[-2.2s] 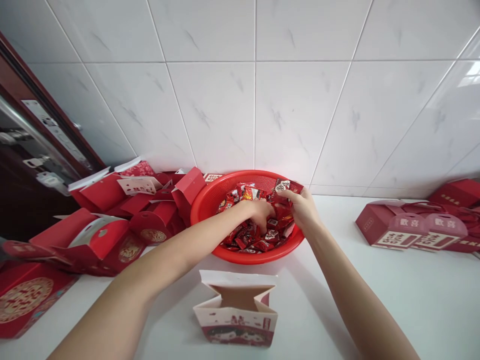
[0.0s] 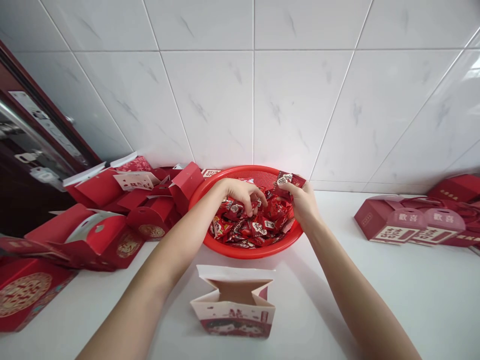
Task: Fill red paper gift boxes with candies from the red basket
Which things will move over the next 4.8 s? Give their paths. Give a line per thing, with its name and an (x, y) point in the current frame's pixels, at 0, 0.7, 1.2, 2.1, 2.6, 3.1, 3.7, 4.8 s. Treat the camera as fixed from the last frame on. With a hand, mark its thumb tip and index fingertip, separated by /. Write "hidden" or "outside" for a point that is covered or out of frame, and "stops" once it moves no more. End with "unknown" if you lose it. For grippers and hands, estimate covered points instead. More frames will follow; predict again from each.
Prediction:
red polka-dot candy packet: hidden (265, 180) (265, 180) (267, 171) (262, 164) (273, 173) stops
left hand: (250, 217)/(267, 213) (260, 185)/(267, 177) (270, 170)/(269, 166) (270, 175)/(270, 166) (266, 165)/(264, 165) (279, 178)/(280, 171) (281, 187)/(281, 171) (275, 183)/(278, 168)
right hand: (278, 183)/(284, 184) (276, 185)/(278, 183) (275, 184)/(279, 181) (278, 181)/(284, 178) (278, 179)/(282, 178) (280, 176)/(282, 176) (283, 172)/(285, 178) (286, 167)/(285, 174)

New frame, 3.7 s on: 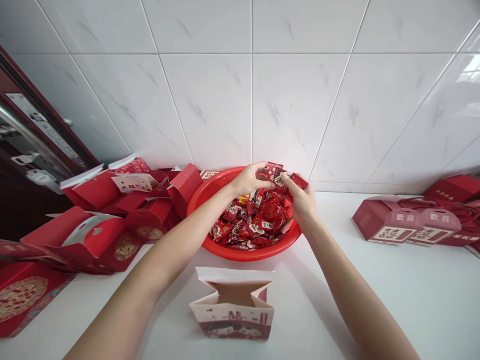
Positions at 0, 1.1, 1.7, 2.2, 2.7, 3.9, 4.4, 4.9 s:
left hand: (279, 189)/(280, 173) (274, 184)/(276, 169) (275, 182)/(276, 170) (263, 158)/(244, 173) (252, 182)/(233, 195) (208, 230)/(226, 231) (239, 209)/(227, 206) (239, 203)/(236, 197)
right hand: (282, 173)/(284, 180) (284, 169)/(283, 176) (277, 178)/(280, 179) (281, 176)/(284, 179) (281, 178)/(285, 181) (279, 180)/(284, 183) (279, 181)/(282, 183) (275, 182)/(277, 184)

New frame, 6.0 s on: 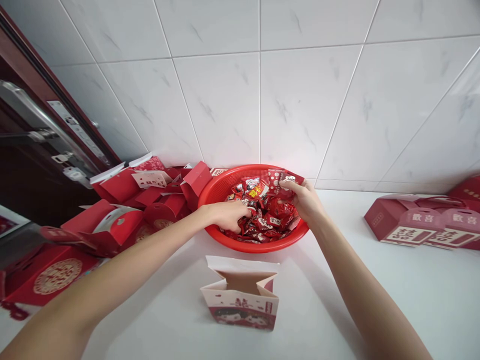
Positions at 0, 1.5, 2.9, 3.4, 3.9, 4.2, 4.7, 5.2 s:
gift box with cartoon couple: (241, 298) (241, 298) (241, 298) (243, 312) (237, 321) (233, 311) (239, 328) (239, 324)
bunch of red candy packets: (286, 181) (283, 184) (291, 184) (268, 267) (248, 288) (250, 299) (261, 316) (252, 317)
red polka-dot candy packet: (275, 180) (272, 183) (275, 183) (236, 270) (223, 291) (233, 299) (243, 310) (233, 315)
left hand: (236, 229)/(240, 227) (234, 217)/(246, 218) (227, 204)/(227, 205) (228, 275)/(221, 301) (209, 302)/(246, 278) (195, 316)/(244, 265) (203, 345)/(250, 280) (200, 350)/(242, 273)
right hand: (278, 182)/(280, 183) (277, 183)/(279, 184) (278, 186)/(278, 183) (255, 283)/(247, 259) (246, 297)/(228, 296) (258, 299)/(250, 316) (270, 311)/(258, 324) (260, 317)/(236, 320)

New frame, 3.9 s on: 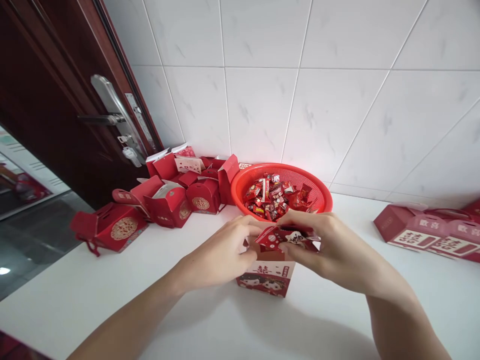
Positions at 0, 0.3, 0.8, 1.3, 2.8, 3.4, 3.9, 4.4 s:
gift box with cartoon couple: (265, 274) (264, 265) (272, 274) (271, 272) (270, 268) (269, 260) stops
bunch of red candy packets: (289, 238) (286, 250) (293, 263) (287, 262) (283, 256) (280, 248) (268, 265) (267, 260)
red polka-dot candy packet: (270, 238) (273, 249) (279, 258) (272, 259) (270, 256) hidden hidden hidden
left hand: (252, 251)/(279, 240) (243, 257)/(281, 228) (253, 272)/(290, 233) (250, 276)/(283, 229) (252, 270)/(275, 221) (253, 253)/(285, 230) (255, 263)/(285, 226) (251, 264)/(283, 224)
right hand: (287, 243)/(274, 241) (291, 251)/(287, 259) (299, 261)/(291, 266) (292, 263)/(275, 261) (288, 251)/(280, 257) (277, 240)/(271, 243) (262, 262)/(263, 269) (252, 266)/(259, 273)

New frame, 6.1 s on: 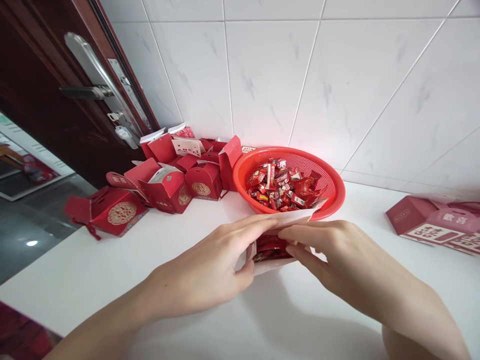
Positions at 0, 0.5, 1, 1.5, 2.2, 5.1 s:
gift box with cartoon couple: (271, 250) (264, 247) (265, 252) (281, 289) (299, 317) hidden
bunch of red candy packets: (271, 248) (259, 240) hidden hidden hidden hidden
left hand: (252, 258)/(296, 218) (251, 236)/(274, 206) (252, 235)/(264, 187) (272, 226)/(278, 210) (284, 238)/(289, 211) (287, 278)/(294, 282)
right hand: (295, 242)/(277, 257) (299, 239)/(292, 238) (286, 225)/(291, 214) (309, 231)/(304, 220) (325, 256)/(329, 242) unknown

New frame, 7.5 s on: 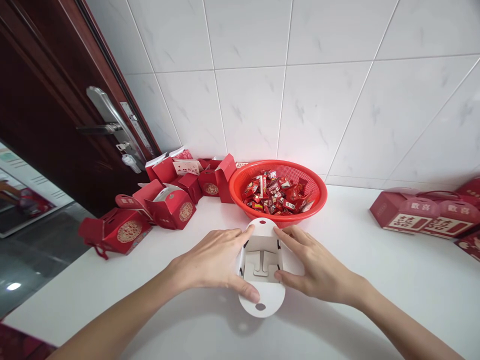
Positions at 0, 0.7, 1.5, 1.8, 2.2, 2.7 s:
left hand: (262, 297)/(259, 227) (267, 291)/(259, 235) (253, 200)/(262, 204) (259, 196)/(264, 194) (274, 202)/(277, 191) (279, 179)/(283, 179)
right hand: (278, 273)/(269, 231) (279, 259)/(275, 232) (291, 200)/(288, 207) (291, 205)/(285, 208) stops

